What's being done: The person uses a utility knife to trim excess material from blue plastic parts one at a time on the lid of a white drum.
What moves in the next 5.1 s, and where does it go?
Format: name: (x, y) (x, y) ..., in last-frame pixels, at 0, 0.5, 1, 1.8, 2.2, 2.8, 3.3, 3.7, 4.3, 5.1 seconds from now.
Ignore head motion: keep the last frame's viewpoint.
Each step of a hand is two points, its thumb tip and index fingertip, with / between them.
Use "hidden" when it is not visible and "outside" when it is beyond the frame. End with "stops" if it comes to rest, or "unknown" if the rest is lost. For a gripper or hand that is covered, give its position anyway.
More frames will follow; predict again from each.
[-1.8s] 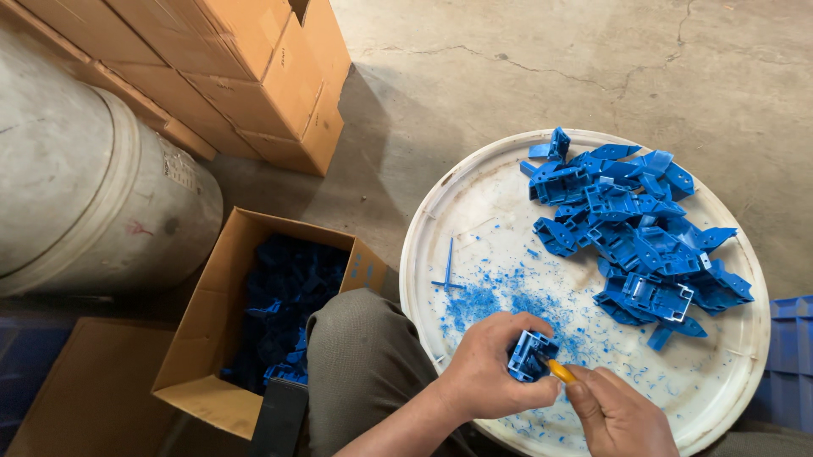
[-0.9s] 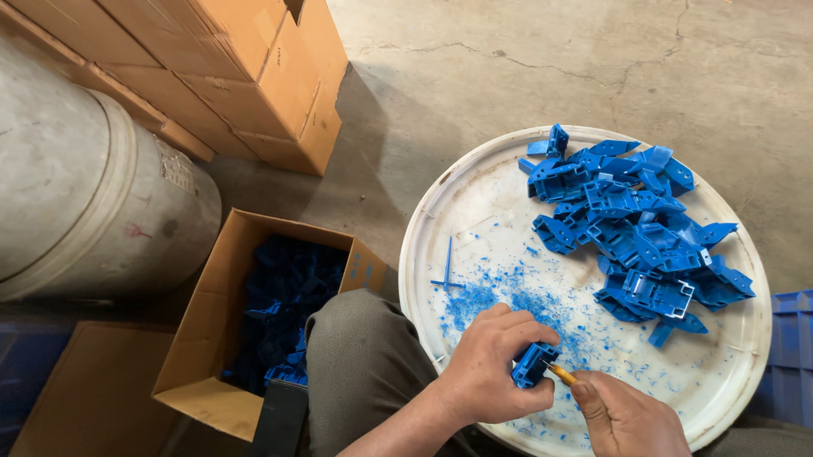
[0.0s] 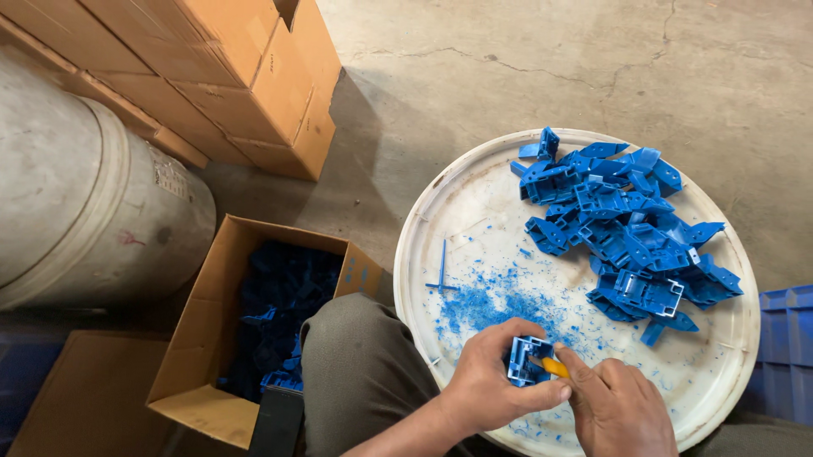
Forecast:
yellow utility knife: (556, 368) (559, 367) (554, 368) (567, 375) (565, 376) (560, 376) (547, 388) (557, 387) stops
left hand: (566, 393)/(544, 347) (573, 394)/(539, 334) (575, 398)/(545, 343) (573, 401)/(547, 345) (566, 401)/(548, 347) (562, 400)/(546, 348) (541, 411)/(547, 359) (541, 412)/(552, 360) (542, 421)/(553, 365) (547, 413)/(548, 366)
right hand: (564, 389)/(559, 346) (572, 381)/(568, 374) (568, 390)/(562, 374) (575, 386)/(571, 366) (567, 389)/(568, 361) (563, 387)/(564, 356) (556, 398)/(549, 390) (564, 402)/(559, 376) (555, 409)/(563, 377) (555, 409)/(559, 372)

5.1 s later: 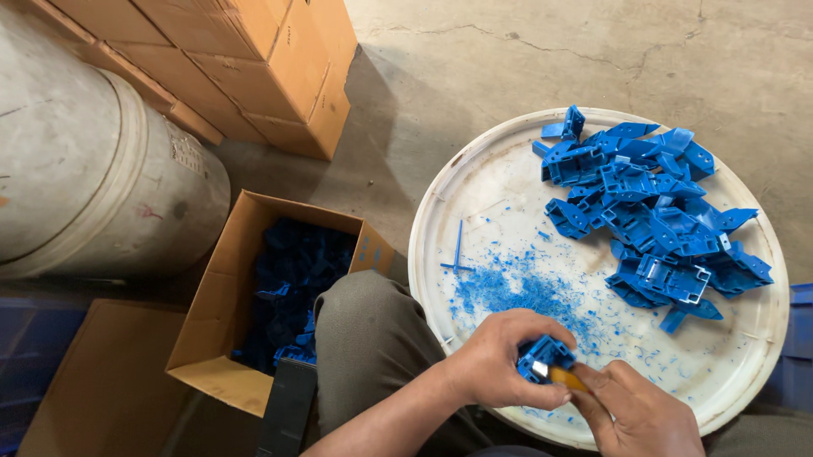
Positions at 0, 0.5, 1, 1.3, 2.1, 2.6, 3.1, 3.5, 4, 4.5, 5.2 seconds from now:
blue plastic part: (545, 358) (548, 355) (547, 358) (547, 361) (542, 354) (540, 335) (586, 358) (595, 358) (590, 362) (583, 365) (590, 367)
yellow utility knife: (568, 378) (577, 373) (568, 379) (568, 385) (574, 375) (587, 353) (583, 367) (583, 364) (582, 365) (571, 373) (584, 370)
left hand: (563, 398)/(565, 351) (565, 398)/(567, 347) (561, 399)/(567, 351) (561, 405)/(566, 355) (573, 405)/(562, 335) (557, 370)/(542, 309) (606, 398)/(596, 332) (613, 398)/(604, 331) (602, 402)/(597, 336) (592, 404)/(597, 343) (601, 409)/(599, 342)
right hand: (569, 394)/(574, 358) (583, 383)/(578, 367) (572, 386)/(572, 366) (569, 395)/(572, 371) (579, 390)/(573, 367) (603, 367)/(591, 355) (592, 376)/(583, 357) (593, 373)/(587, 357) (592, 374)/(583, 354) (589, 386)/(576, 368) (593, 380)/(585, 360)

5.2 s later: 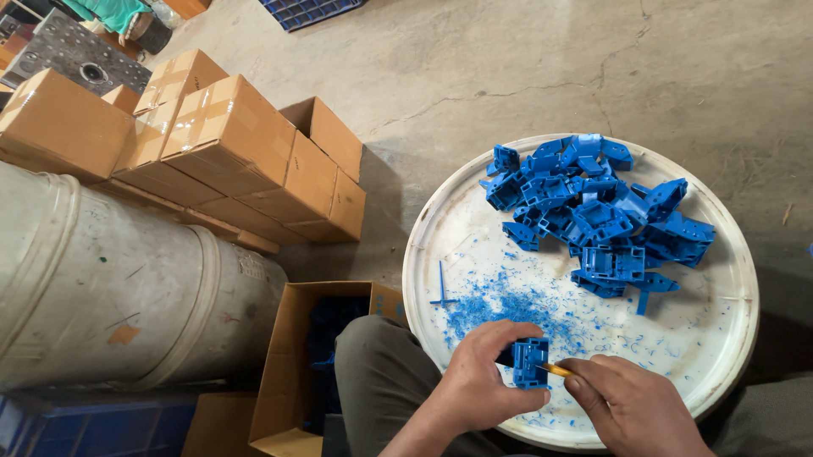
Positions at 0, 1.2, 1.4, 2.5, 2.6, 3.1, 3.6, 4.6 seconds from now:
blue plastic part: (530, 362) (529, 366) (530, 369) (525, 353) (535, 358) (575, 336) (576, 322) (564, 325)
yellow utility knife: (559, 371) (561, 373) (557, 373) (647, 358) (642, 352) (645, 324) (647, 311) (622, 297)
left hand: (544, 399)/(537, 338) (541, 402)/(541, 345) (541, 407)/(544, 349) (536, 379)/(528, 325) (538, 378)/(535, 330) (527, 355)/(526, 324) (516, 338)/(524, 320) (529, 358)/(509, 299)
right hand: (563, 378)/(564, 362) (562, 380)/(566, 364) (563, 379)/(566, 376) (632, 381)/(624, 366) (619, 375)/(618, 342) (631, 350)/(624, 337) (633, 323)/(622, 313) (630, 317)/(610, 314)

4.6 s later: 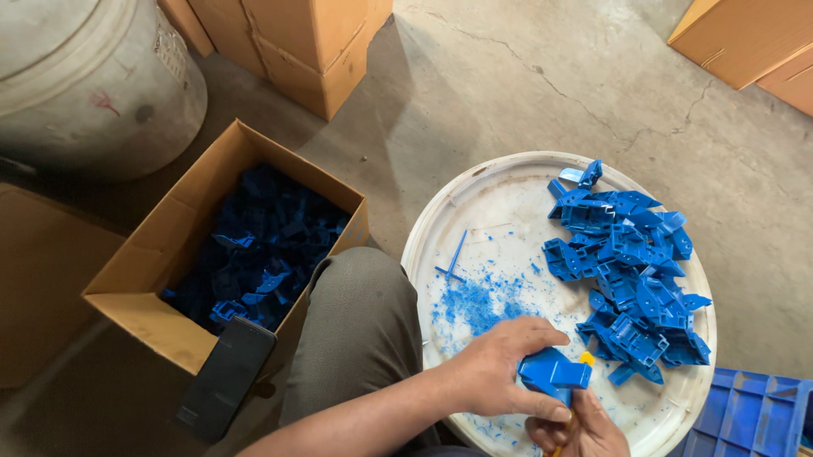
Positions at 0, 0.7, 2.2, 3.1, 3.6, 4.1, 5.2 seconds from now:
blue plastic part: (553, 376) (537, 358) (528, 354) (526, 378) (528, 369) (529, 380) (533, 388)
yellow utility knife: (583, 366) (573, 382) (568, 380) (579, 408) (598, 408) (600, 411) (597, 425)
left hand: (563, 419)/(562, 346) (519, 368)/(541, 332) (519, 363)/(535, 327) (527, 402)/(556, 345) (536, 394)/(542, 341) (531, 398)/(547, 355) (534, 404)/(552, 365)
right hand: (582, 386)/(560, 371) (578, 393)/(573, 380) (543, 380)/(549, 371) (558, 410)/(549, 384) (561, 399)/(564, 385) (561, 401)/(570, 396) (555, 407)/(572, 406)

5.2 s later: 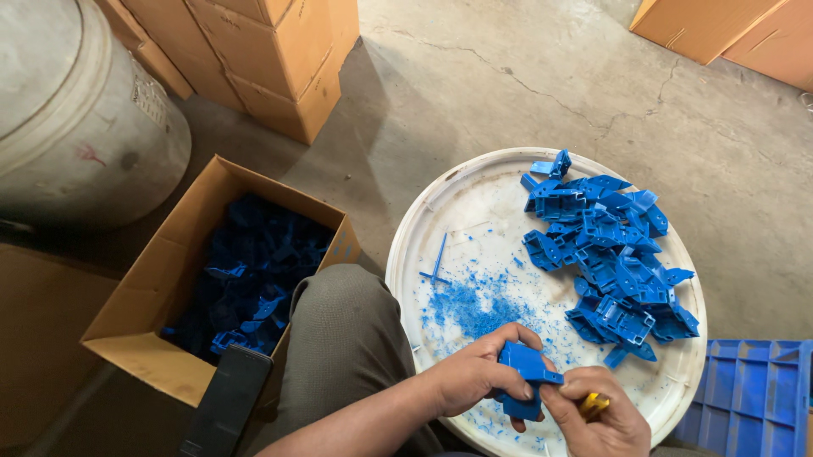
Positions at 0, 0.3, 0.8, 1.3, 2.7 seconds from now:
blue plastic part: (525, 377) (515, 361) (517, 359) (516, 358) (523, 379)
yellow utility knife: (592, 405) (593, 397) (584, 383) (580, 383) (595, 403)
left hand: (523, 392)/(539, 351) (526, 383)/(521, 335) (521, 372)/(509, 320) (517, 377)/(507, 326) (522, 388)/(529, 355)
right hand: (550, 393)/(565, 389) (552, 385)/(573, 371) (558, 376)/(556, 362) (553, 379)/(552, 365) (553, 391)/(564, 390)

